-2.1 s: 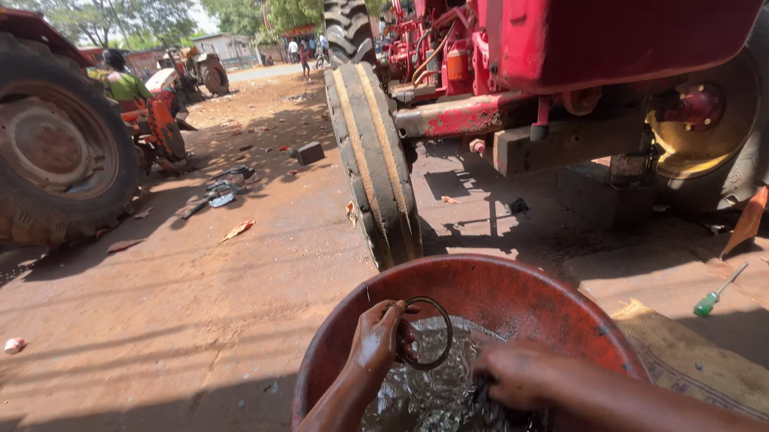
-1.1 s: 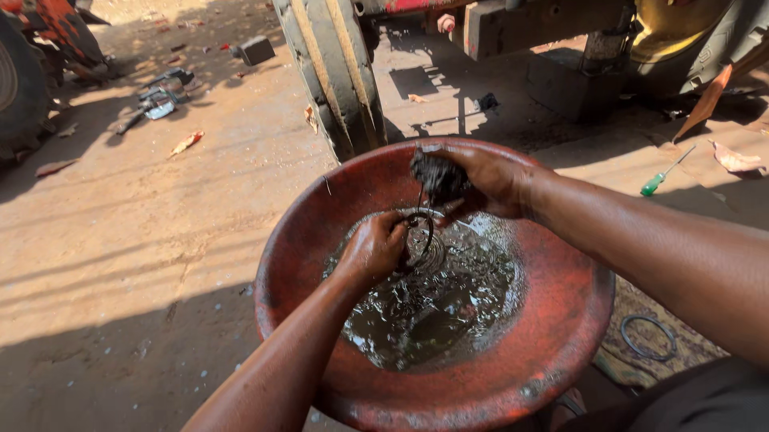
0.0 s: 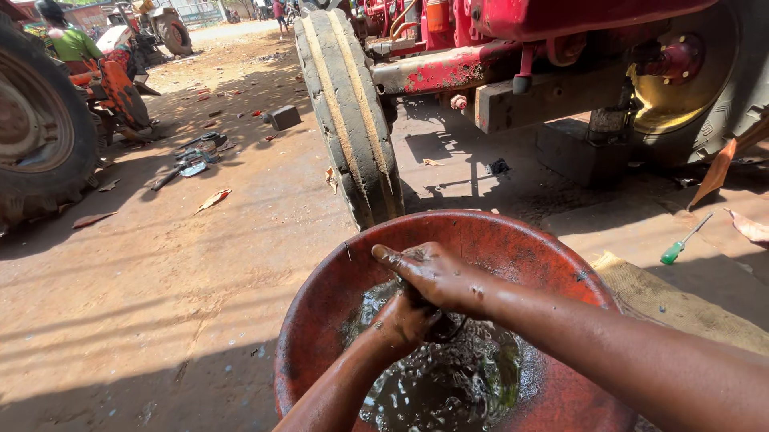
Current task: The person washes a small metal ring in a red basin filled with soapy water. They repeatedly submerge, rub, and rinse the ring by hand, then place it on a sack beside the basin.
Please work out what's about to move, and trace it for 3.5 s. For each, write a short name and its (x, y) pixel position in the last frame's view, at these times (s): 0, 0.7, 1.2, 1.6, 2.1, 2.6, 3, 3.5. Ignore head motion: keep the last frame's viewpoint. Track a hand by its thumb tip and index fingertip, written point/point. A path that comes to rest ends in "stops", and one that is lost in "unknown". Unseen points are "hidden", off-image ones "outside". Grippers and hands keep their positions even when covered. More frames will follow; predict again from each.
small metal ring: (442, 319) (417, 312) (401, 302) (395, 292) (392, 292) (431, 316) (444, 292) (441, 299)
dark scrubbing rag: (417, 282) (470, 243) (464, 251) (461, 239) (441, 231) (427, 247) (436, 229) hidden
left hand: (440, 313)/(439, 312) (419, 282)/(418, 289) (404, 279)/(403, 281) (397, 271)/(397, 272) (396, 273)/(395, 273) (433, 287)/(430, 289) (431, 259)/(425, 257) (423, 270)/(429, 271)
right hand: (379, 258)/(407, 284) (455, 247)/(451, 222) (448, 258)/(449, 246) (436, 227)/(450, 256) (433, 234)/(424, 205) (431, 260)/(407, 226) (418, 253)/(415, 226) (419, 255)/(425, 252)

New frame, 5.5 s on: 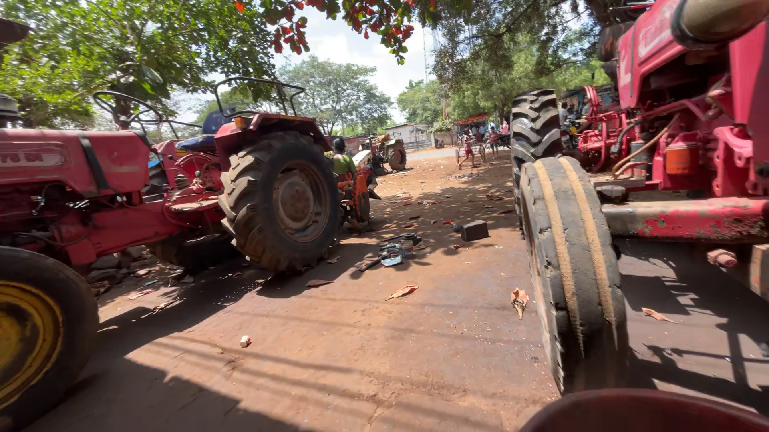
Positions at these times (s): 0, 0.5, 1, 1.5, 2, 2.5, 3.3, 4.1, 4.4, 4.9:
small metal ring: hidden outside outside outside outside outside (638, 391) outside outside (611, 427)
left hand: (569, 379)/(561, 368) outside outside outside outside outside (673, 382)/(684, 398) (680, 417)/outside (716, 422)/outside (611, 367)/(623, 402)
right hand: (670, 425)/(677, 393) outside outside outside outside outside outside/(715, 428) outside outside outside

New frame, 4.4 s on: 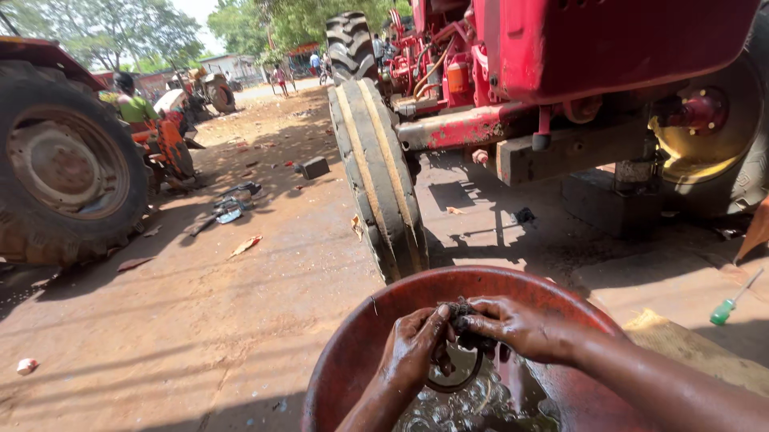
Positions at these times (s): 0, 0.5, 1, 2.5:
small metal ring: (449, 359) (410, 329) (418, 338) outside
dark scrubbing rag: (469, 326) (436, 338) (457, 342) hidden
left hand: (442, 309)/(450, 334) (386, 287)/(397, 312) (405, 295)/(414, 317) (476, 379)/(464, 372)
right hand: (464, 323)/(454, 328) (441, 346)/(445, 345) (458, 324)/(454, 311) outside

